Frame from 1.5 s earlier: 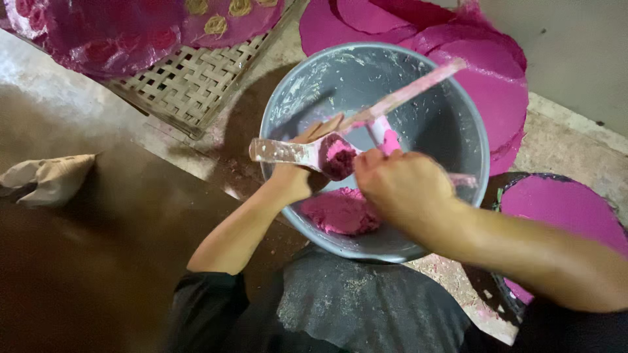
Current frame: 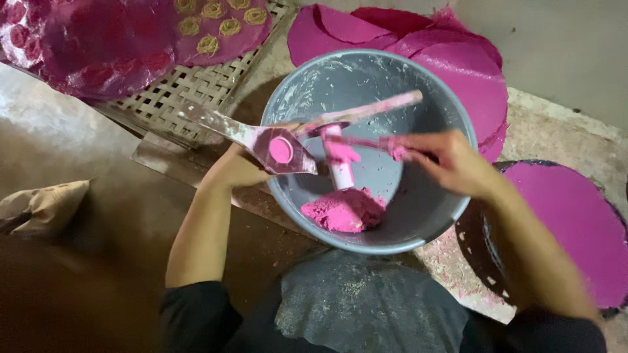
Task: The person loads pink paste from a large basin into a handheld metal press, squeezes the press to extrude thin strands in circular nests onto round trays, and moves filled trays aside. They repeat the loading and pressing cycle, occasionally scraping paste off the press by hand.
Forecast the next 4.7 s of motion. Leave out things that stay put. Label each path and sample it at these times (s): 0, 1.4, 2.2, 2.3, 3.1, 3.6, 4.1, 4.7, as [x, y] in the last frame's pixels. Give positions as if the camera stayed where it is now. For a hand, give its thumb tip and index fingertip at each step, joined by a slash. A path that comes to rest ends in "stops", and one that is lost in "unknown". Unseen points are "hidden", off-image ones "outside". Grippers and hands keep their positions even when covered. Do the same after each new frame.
handheld metal press: [294, 147] [340, 206] [485, 207] [600, 248] outside [602, 266] [614, 270] [609, 257]
thin paste-covered spatula: [368, 143] hidden [350, 191] [350, 192] [344, 202] stops
round dark-rimmed tray with pink liner: [561, 235] [561, 235] [561, 235] [561, 235] [526, 225] [521, 225] [528, 229] [572, 228]
left hand: [290, 170]/[294, 127] [337, 225]/[347, 210] [415, 203]/[402, 183] [470, 211]/[456, 198] [463, 253]/[449, 227] [470, 226]/[434, 206] [464, 260]/[453, 233] [569, 183]/outside
right hand: [407, 161]/[388, 143] [364, 225]/[357, 188] [525, 316]/[484, 238] [617, 346]/[569, 260] outside/[627, 271] [627, 344]/[599, 279] outside/[609, 292] outside/[569, 308]

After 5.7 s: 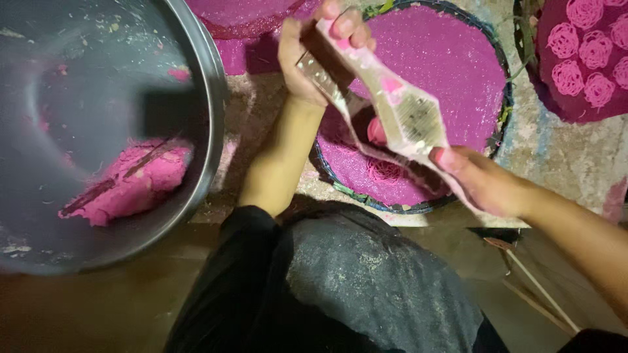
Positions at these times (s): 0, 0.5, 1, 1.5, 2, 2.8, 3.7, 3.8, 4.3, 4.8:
handheld metal press: [392, 113] [400, 102] [426, 84] [414, 103] [407, 65] [399, 44] [445, 37] [440, 19] [429, 3] outside
left hand: [285, 21]/[330, 22] outside/[350, 1] [333, 127]/[339, 94] [306, 14]/outside outside outside outside outside outside outside
right hand: [450, 157]/[422, 166] [451, 139]/[423, 150] [476, 130]/[439, 142] [470, 127]/[434, 151] [451, 88]/[441, 127] [449, 72]/[433, 85] [493, 60]/[455, 102] [483, 46]/[459, 84] [466, 33]/[458, 73] [481, 23]/[465, 59]

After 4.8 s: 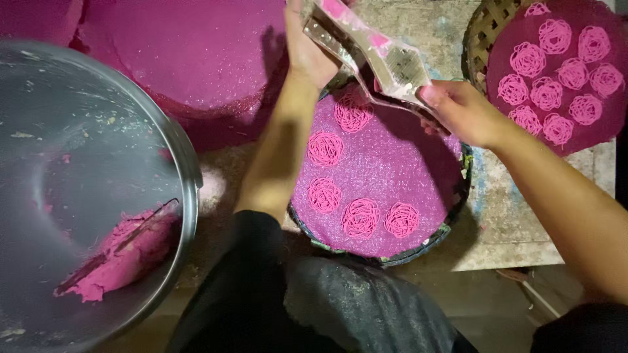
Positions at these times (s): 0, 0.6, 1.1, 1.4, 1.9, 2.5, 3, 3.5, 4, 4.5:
handheld metal press: [385, 67] [398, 115] [376, 149] [383, 137] [384, 126] [409, 135] [416, 150] [414, 150] [432, 138] [453, 119]
left hand: outside [307, 72]/[339, 65] [284, 76]/[313, 100] [284, 64]/[314, 90] [305, 58]/[335, 74] [355, 124]/[365, 110] [340, 75]/[362, 103] [341, 79]/[361, 103] [379, 89]/[409, 111] [375, 144]/[376, 119]
right hand: [427, 88]/[424, 115] [445, 138]/[421, 165] [414, 169]/[416, 193] [416, 158]/[416, 172] [423, 152]/[427, 167] [450, 167]/[438, 189] [449, 177]/[441, 179] [449, 172]/[441, 175] [470, 167]/[466, 181] [468, 165]/[464, 156]

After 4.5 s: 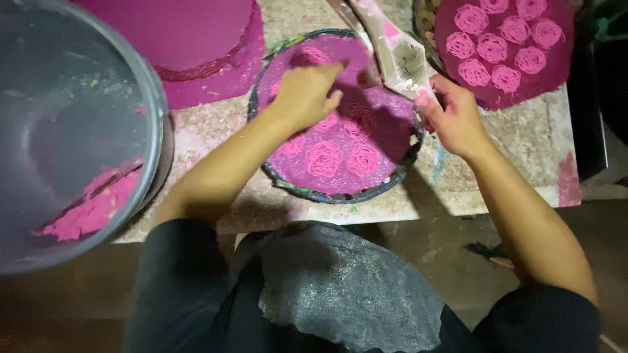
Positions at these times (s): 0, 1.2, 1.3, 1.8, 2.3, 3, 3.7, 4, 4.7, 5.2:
handheld metal press: [397, 57] [14, 169] [15, 174] outside outside outside outside outside [28, 157] outside
thin paste-covered spatula: [93, 194] [93, 194] [128, 182] [166, 157] [153, 191] [63, 156] outside [57, 130] [50, 146] [33, 153]
left hand: [337, 97]/[337, 74] [41, 202]/[60, 197] [36, 196]/[38, 191] [3, 200]/outside [5, 197]/outside [28, 195]/outside [9, 158]/outside [22, 153]/outside [62, 179]/[25, 135] [31, 190]/outside
right hand: [415, 98]/[415, 95] [71, 121]/[19, 94] [168, 157]/[155, 154] [201, 156]/[194, 149] [169, 195]/[172, 192] [83, 144]/[84, 140] [30, 172]/outside [72, 153]/[52, 133] [41, 174]/[35, 165] [10, 174]/[8, 166]

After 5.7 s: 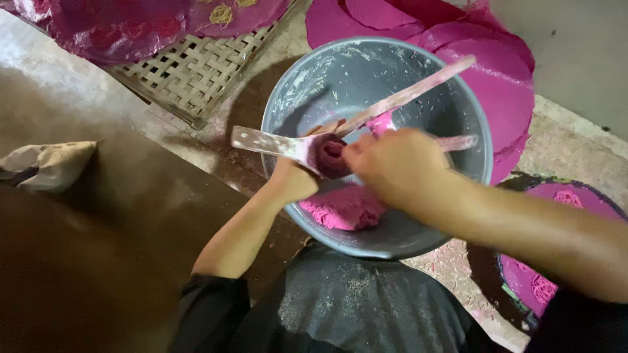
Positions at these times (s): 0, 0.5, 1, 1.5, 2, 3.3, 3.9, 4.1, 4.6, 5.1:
handheld metal press: [336, 147] [299, 116] [429, 202] [571, 280] [599, 319] outside [621, 328] [619, 338] outside [618, 324]
thin paste-covered spatula: [341, 149] [352, 193] [346, 178] [341, 163] stops
left hand: [341, 167]/[343, 136] [311, 148]/[309, 140] [387, 207]/[389, 181] [509, 278]/[518, 260] [555, 326]/[570, 307] [593, 228]/[614, 232] [587, 233]/[606, 244] [576, 238]/[592, 251] [591, 240]/[604, 254] [549, 261]/[550, 282]
right hand: [369, 164]/[364, 156] [379, 199]/[359, 173] [579, 228]/[551, 159] outside outside outside outside outside outside outside

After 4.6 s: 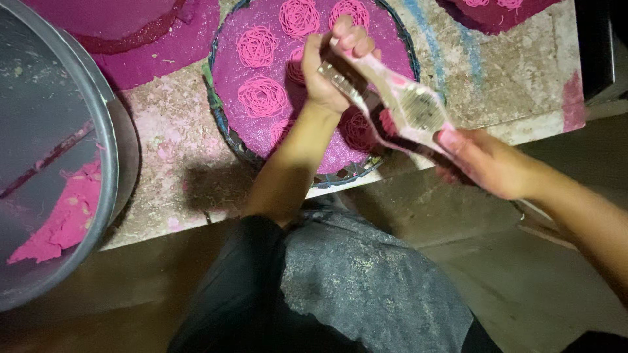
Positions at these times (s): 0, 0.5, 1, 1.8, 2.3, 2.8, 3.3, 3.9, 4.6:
handheld metal press: [402, 110] [408, 92] [407, 90] [394, 26] [394, 20] [424, 13] [424, 58] [413, 61] [438, 34]
left hand: [316, 32]/[335, 39] [351, 66]/[367, 85] [304, 16]/[367, 2] outside outside [336, 33]/[335, 12] outside outside/[346, 2] [373, 24]/[370, 31]
right hand: [443, 136]/[437, 167] [453, 117]/[432, 139] [461, 117]/[420, 138] [433, 46]/[429, 87] [438, 41]/[431, 71] [455, 45]/[443, 78] [461, 78]/[450, 103] [452, 78]/[448, 109] [466, 66]/[459, 84]

